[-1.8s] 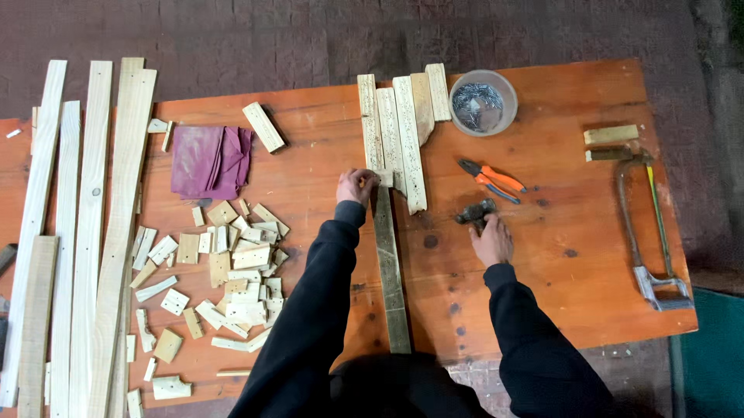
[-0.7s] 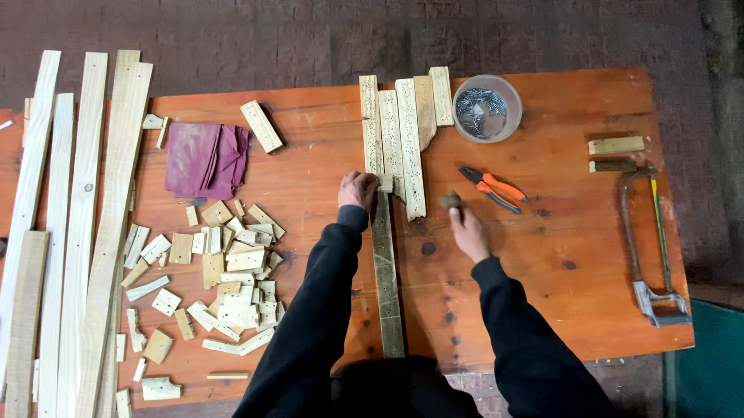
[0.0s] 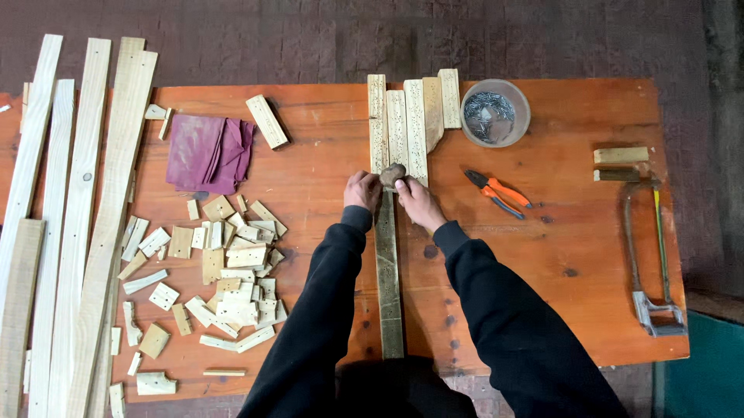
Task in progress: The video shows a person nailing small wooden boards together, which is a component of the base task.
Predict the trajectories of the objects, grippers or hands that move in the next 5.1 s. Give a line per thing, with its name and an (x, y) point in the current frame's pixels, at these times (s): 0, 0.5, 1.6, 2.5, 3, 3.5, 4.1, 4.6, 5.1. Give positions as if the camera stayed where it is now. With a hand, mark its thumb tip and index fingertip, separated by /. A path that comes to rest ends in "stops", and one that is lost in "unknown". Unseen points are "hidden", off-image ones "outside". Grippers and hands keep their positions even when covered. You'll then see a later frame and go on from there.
hammer with yellow handle: (403, 190) (401, 190) (403, 188) (401, 193) (408, 190) (404, 192) (430, 220) (458, 265) (458, 268)
left hand: (381, 184)/(379, 179) (381, 184)/(379, 180) (387, 189)/(381, 173) (387, 191)/(381, 175) (386, 191)/(382, 174) (385, 190)/(381, 175) (384, 192)/(378, 171) (382, 242)/(376, 230) (391, 266)/(384, 258)
right hand: (398, 182)/(400, 195) (396, 181)/(400, 191) (401, 180)/(401, 190) (400, 181)/(400, 192) (407, 180)/(405, 193) (403, 181)/(400, 197) (424, 216)/(428, 222) (449, 262)/(463, 260) (448, 266)/(463, 260)

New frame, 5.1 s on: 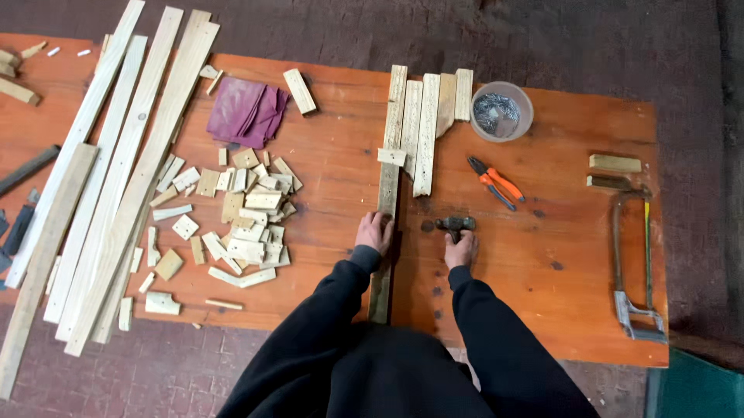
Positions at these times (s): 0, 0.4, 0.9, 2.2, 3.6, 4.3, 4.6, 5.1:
small square wooden block: hidden hidden hidden hidden (339, 216) (400, 193) (391, 178) (389, 177)
left hand: (393, 223)/(388, 216) (383, 231)/(380, 226) (351, 224)/(350, 221) (210, 193)/(207, 189) (324, 225)/(328, 201) (392, 203)/(388, 184) (382, 186)/(379, 172) (382, 185)/(377, 170)
right hand: (446, 237)/(461, 234) (448, 249)/(463, 237) (406, 237)/(415, 229) (226, 188)/(233, 178) (341, 209)/(341, 203) (407, 205)/(412, 181) (399, 187)/(405, 171) (398, 185)/(403, 171)

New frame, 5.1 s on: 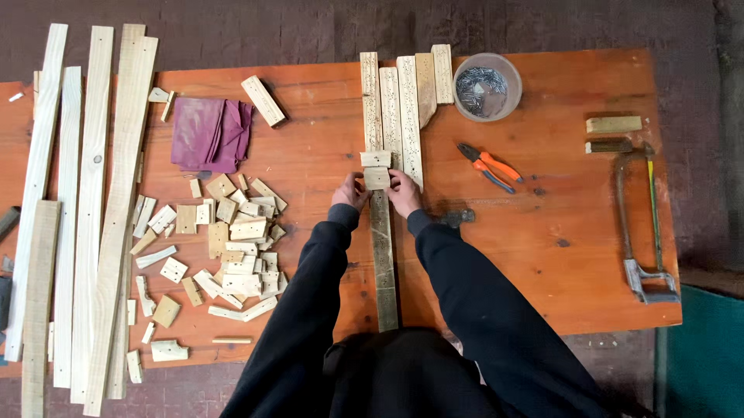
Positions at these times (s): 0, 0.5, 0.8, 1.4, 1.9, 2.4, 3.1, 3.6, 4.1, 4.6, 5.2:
small metal nail: hidden hidden hidden hidden hidden hidden hidden (469, 98) (439, 152) (391, 187) hidden
left hand: (369, 191)/(361, 176) (370, 189)/(361, 177) (367, 187)/(352, 170) (428, 165)/(424, 163) (461, 127)/(458, 127) (461, 126)/(459, 127) (458, 125)/(456, 127) (457, 120)/(457, 114) (440, 157)/(439, 155) (385, 188)/(384, 183) (379, 178)/(381, 176)
right hand: (386, 189)/(389, 171) (387, 186)/(390, 170) (390, 187)/(394, 171) (451, 159)/(456, 151) (483, 106)/(484, 102) (471, 96)/(469, 90) (467, 88)/(470, 89) (474, 94)/(476, 93) (447, 148)/(450, 146) (400, 181)/(402, 179) (387, 173)/(390, 173)

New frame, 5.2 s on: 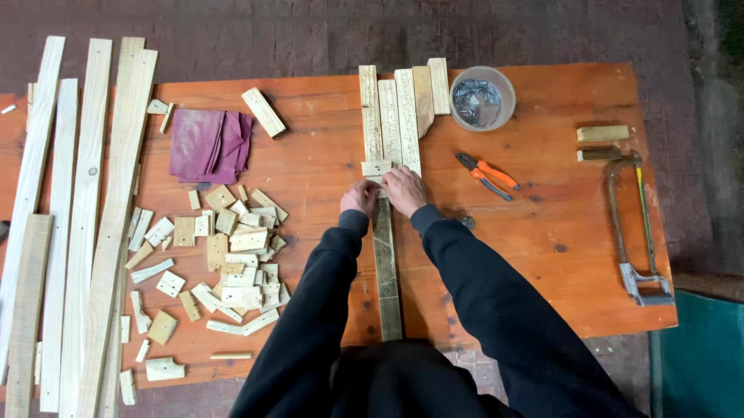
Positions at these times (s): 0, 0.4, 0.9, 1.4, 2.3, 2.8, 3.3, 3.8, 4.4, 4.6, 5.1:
hammer with yellow handle: (465, 223) (465, 223) (458, 241) (452, 233) (400, 193) (398, 194) (402, 194) (398, 195) (396, 195) (401, 192) (408, 180)
right hand: (383, 184)/(386, 184) (382, 183)/(384, 183) (452, 226)/(473, 232) (448, 232)/(455, 232) (394, 185)/(398, 196) (391, 186)/(395, 193) (398, 186)/(400, 196) (393, 185)/(399, 194) (390, 186)/(397, 192) (395, 185)/(400, 196) (404, 172)/(408, 185)

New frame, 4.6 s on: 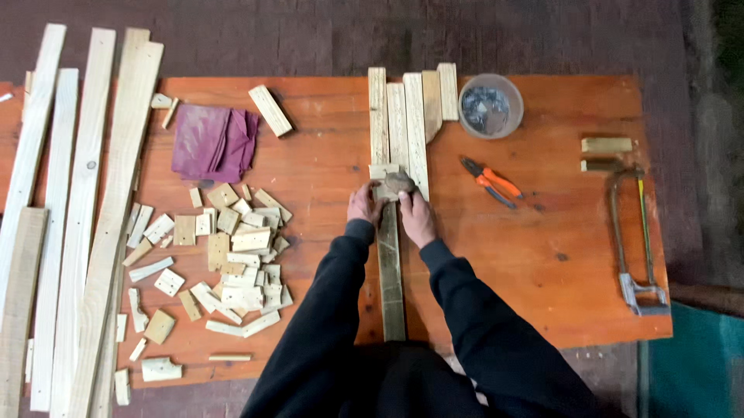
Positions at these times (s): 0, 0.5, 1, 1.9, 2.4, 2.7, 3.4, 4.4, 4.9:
hammer with yellow handle: (407, 197) (415, 186) (406, 203) (445, 244) stops
small narrow wooden slat: hidden hidden hidden hidden hidden hidden hidden (256, 222) (326, 246)
left hand: (386, 198)/(378, 182) (385, 197)/(375, 180) (385, 200)/(375, 183) (379, 225)/(365, 207) (377, 240)/(368, 231) (361, 240)/(356, 236) (242, 242)/(243, 238) (219, 240)/(221, 235) (314, 250)/(312, 235)
right hand: (402, 191)/(406, 201) (411, 177)/(414, 190) (401, 193)/(406, 204) (437, 242)/(448, 240) (433, 247)/(447, 240) (415, 253)/(425, 242) (266, 236)/(275, 227) (271, 221)/(273, 212) (339, 249)/(344, 237)

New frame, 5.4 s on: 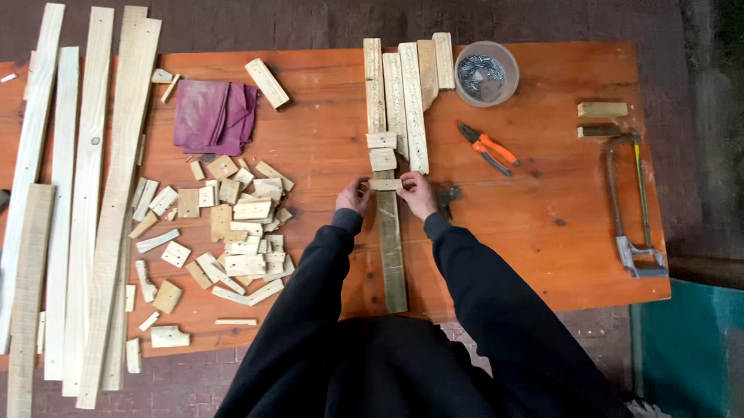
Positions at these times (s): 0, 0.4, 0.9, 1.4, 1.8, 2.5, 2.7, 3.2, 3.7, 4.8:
small narrow wooden slat: (385, 185) (386, 176) (384, 175) (383, 176) (383, 172) (383, 163) stops
left hand: (371, 192)/(369, 181) (373, 186)/(369, 175) (370, 184)/(365, 175) (369, 185)/(356, 172) (404, 170)/(398, 168) (457, 109)/(453, 111) (457, 109)/(454, 111) (451, 113)/(449, 116) stops
right hand: (398, 189)/(401, 176) (399, 182)/(402, 170) (397, 182)/(400, 171) (398, 178)/(405, 167) (438, 164)/(441, 163) (480, 89)/(480, 86) (476, 81)/(476, 76) (477, 78)/(478, 77) (481, 78)/(482, 75) (488, 70)/(487, 66)

